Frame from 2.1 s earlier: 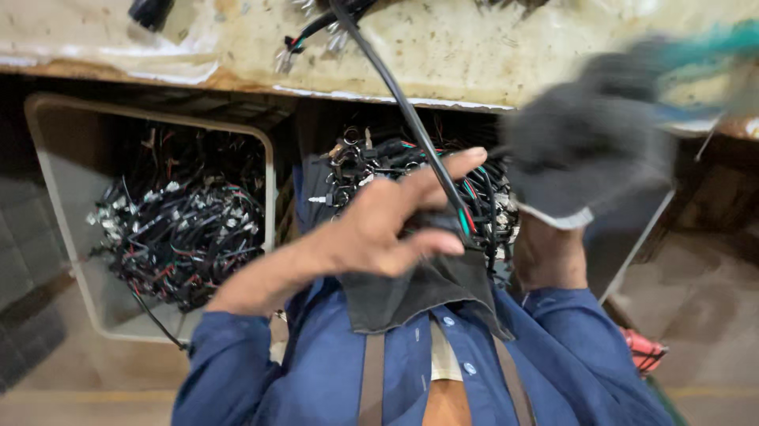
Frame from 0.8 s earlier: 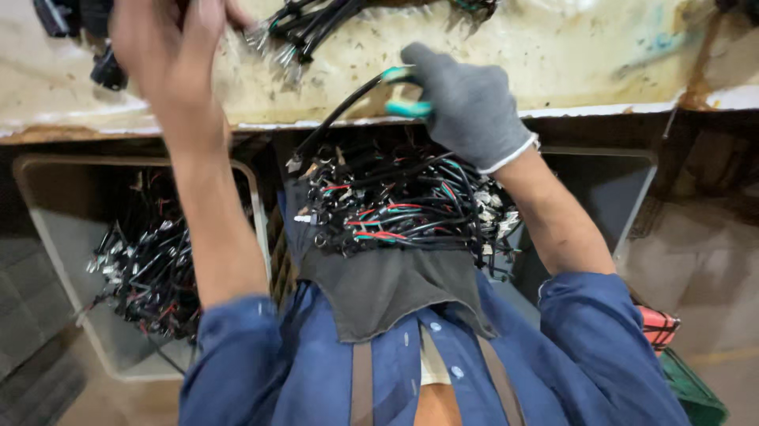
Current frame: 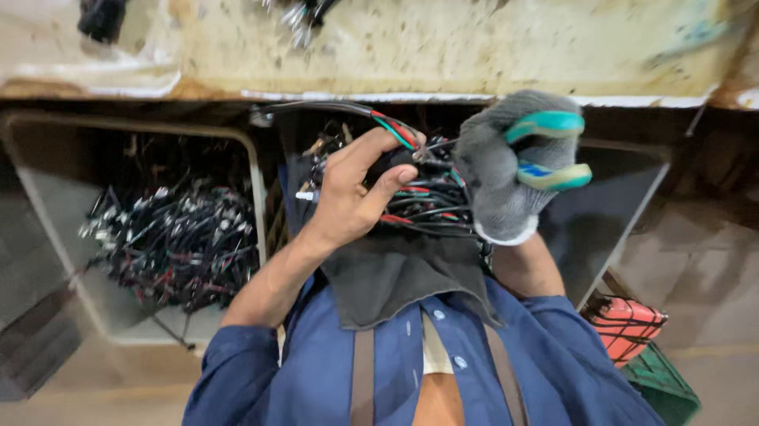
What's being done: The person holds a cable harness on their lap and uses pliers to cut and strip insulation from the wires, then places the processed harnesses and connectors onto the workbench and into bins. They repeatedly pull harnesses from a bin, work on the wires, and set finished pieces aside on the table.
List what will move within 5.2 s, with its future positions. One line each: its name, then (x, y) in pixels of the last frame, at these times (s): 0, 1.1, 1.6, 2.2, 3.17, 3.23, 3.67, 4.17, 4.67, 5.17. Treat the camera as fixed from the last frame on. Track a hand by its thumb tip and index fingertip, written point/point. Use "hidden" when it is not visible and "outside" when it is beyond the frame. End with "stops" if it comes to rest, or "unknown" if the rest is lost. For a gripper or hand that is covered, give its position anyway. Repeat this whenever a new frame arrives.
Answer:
teal-handled pliers: (540, 151) hidden (464, 84) (549, 50) (594, 86) (592, 68) (644, 147) (561, 103) (511, 77) (509, 82)
black cable harness: (344, 108) (359, 122) hidden hidden hidden hidden hidden hidden hidden hidden
black cable harness: hidden hidden (378, 14) outside (346, 99) (375, 106) (391, 71) hidden hidden hidden
black ignition switch: hidden hidden hidden (315, 65) (396, 197) (412, 198) (410, 186) (388, 174) hidden hidden
black cable harness: hidden hidden hidden hidden hidden hidden hidden hidden (398, 13) outside
left hand: (410, 170)/(407, 139) (392, 191)/(424, 142) unknown

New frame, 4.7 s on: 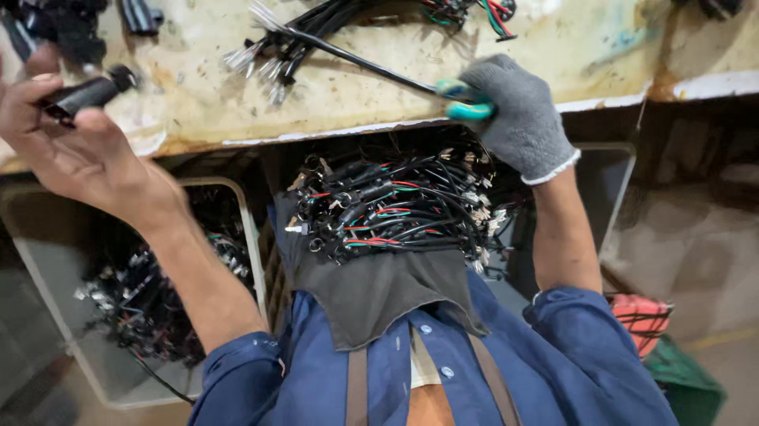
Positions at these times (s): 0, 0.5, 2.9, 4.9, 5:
teal-handled pliers: (465, 101) (462, 106) (462, 94) (411, 100) (422, 94)
black cable harness: (356, 59) (377, 28) hidden hidden hidden
black cable harness: hidden hidden (402, 16) (429, 253) (429, 253)
left hand: (144, 99)/(127, 90) (335, 166)/(342, 170) unknown
right hand: (462, 107)/(466, 76) (456, 89)/(474, 71) (441, 94)/(461, 74) (431, 105)/(439, 82) (415, 98)/(438, 74)

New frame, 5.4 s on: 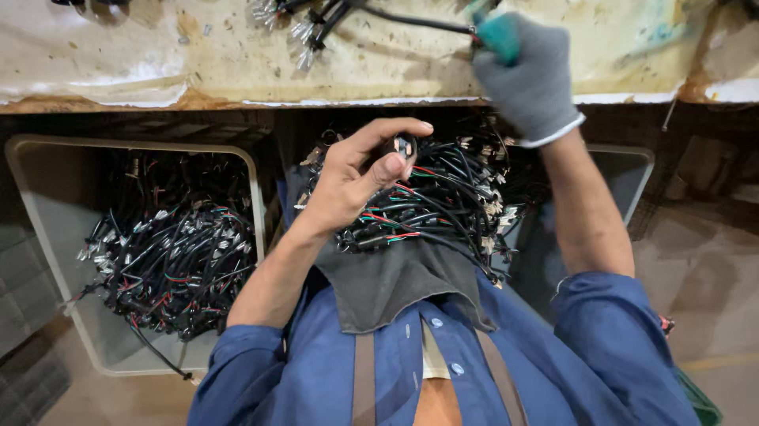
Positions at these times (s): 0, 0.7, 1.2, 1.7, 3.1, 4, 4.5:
teal-handled pliers: (496, 35) (615, 195) (496, 135) (428, 101) (471, 177) (375, 9) (412, 42)
black cable harness: (409, 20) (335, 198) (459, 234) hidden hidden hidden hidden
black ignition switch: (401, 148) (398, 188) hidden hidden hidden hidden hidden
black cable harness: hidden hidden hidden (402, 10) (393, 64) (458, 161) hidden
left hand: (398, 155)/(416, 128) (413, 191)/(420, 169) (377, 234)/(378, 201) outside (419, 187)/(418, 154) (435, 260)/(471, 195) (348, 101)/(346, 58)
right hand: (468, 40)/(468, 42) (483, 180)/(493, 159) unknown

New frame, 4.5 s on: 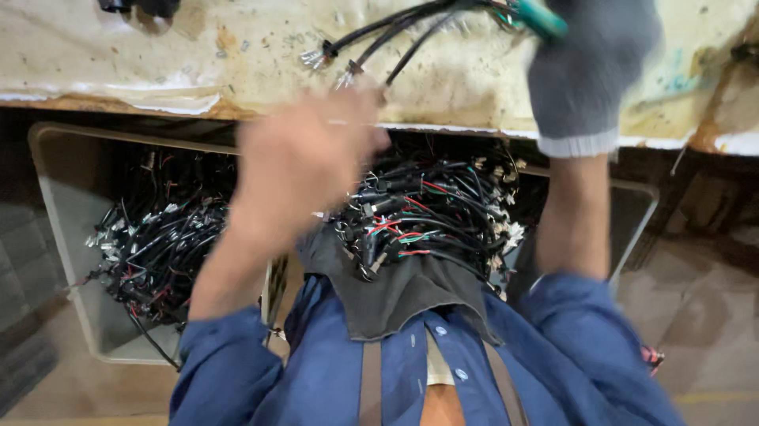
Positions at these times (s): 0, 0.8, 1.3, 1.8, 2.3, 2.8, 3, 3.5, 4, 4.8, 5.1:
teal-handled pliers: (437, 71) (482, 118) (519, 96) (605, 210) (511, 98) (451, 132) (441, 120) (510, 244) (621, 229) (467, 79) (472, 81)
black cable harness: hidden (443, 42) (471, 38) (362, 118) (476, 233) hidden hidden hidden hidden hidden hidden
black ignition switch: hidden (406, 160) (413, 185) (404, 185) hidden hidden hidden hidden hidden hidden hidden
black cable harness: (389, 33) (389, 33) (389, 33) (389, 33) (389, 33) (383, 73) (389, 49) (440, 75) (395, 100) hidden hidden
black ignition switch: hidden hidden hidden hidden hidden hidden outside (408, 176) (398, 206) hidden hidden
black cable harness: (374, 26) (374, 26) (374, 26) (374, 26) (374, 26) (374, 26) (374, 26) hidden hidden (432, 33) (419, 23)
left hand: (374, 127)/(376, 87) (389, 169)/(404, 146) (424, 195)/(431, 174) (429, 194)/(433, 177) (401, 218)/(425, 176) (178, 19)/outside (185, 32)/outside (408, 181)/(423, 167) (402, 209)/(412, 184) unknown

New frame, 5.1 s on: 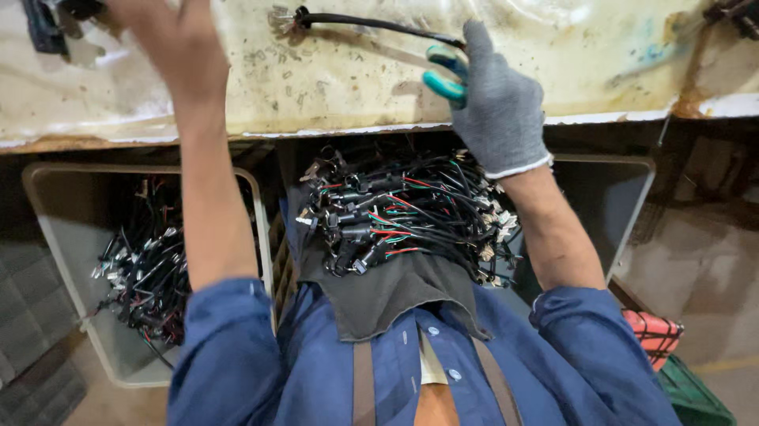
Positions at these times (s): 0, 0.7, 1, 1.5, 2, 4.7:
teal-handled pliers: (446, 75) (484, 190) (485, 166) (376, 161) hidden outside
black cable harness: (379, 24) (337, 90) (367, 70) (355, 79) hidden hidden
black ignition switch: hidden (386, 181) (402, 164) (338, 132) (361, 173) (166, 67)
left hand: outside (398, 181)/(411, 170) (401, 159)/(415, 147) (330, 138)/(339, 118) (362, 176)/(370, 150) (186, 72)/(138, 60)
right hand: (449, 78)/(476, 32) (440, 158)/(442, 154) (470, 141)/(462, 142) (386, 164)/(401, 139) unknown

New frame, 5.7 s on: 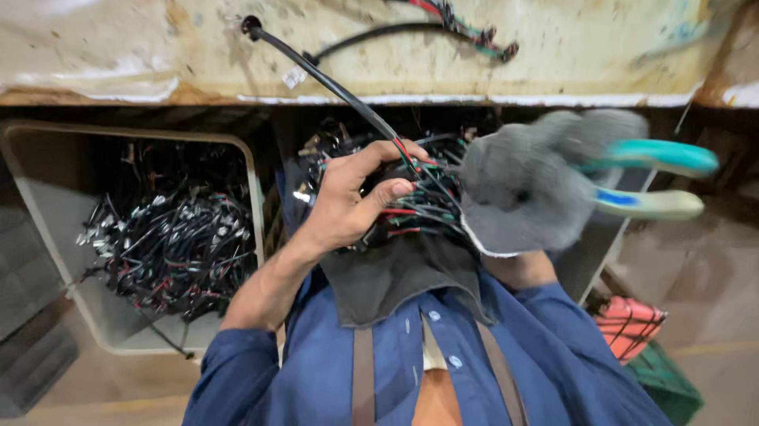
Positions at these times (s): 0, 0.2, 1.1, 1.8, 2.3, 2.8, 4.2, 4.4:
teal-handled pliers: (640, 178) (584, 158) (428, 68) (410, 70) (454, 150) (626, 147) (465, 65) (465, 68)
black cable harness: (332, 85) (351, 85) hidden hidden hidden hidden hidden hidden
black cable harness: (391, 30) (391, 30) (378, 18) (335, 41) (482, 38) (427, 56) (433, 199) (433, 199)
black ignition switch: hidden hidden hidden (174, 97) (384, 160) (414, 192) (353, 231) (353, 231)
left hand: (408, 187)/(415, 156) (414, 201)/(420, 152) unknown
right hand: (458, 150)/(464, 141) (437, 133)/(443, 121) (444, 67)/(441, 40) (427, 68)/(420, 44) (409, 162)/(424, 154) (461, 134)/(468, 117) (455, 70)/(473, 43) (457, 66)/(479, 40)

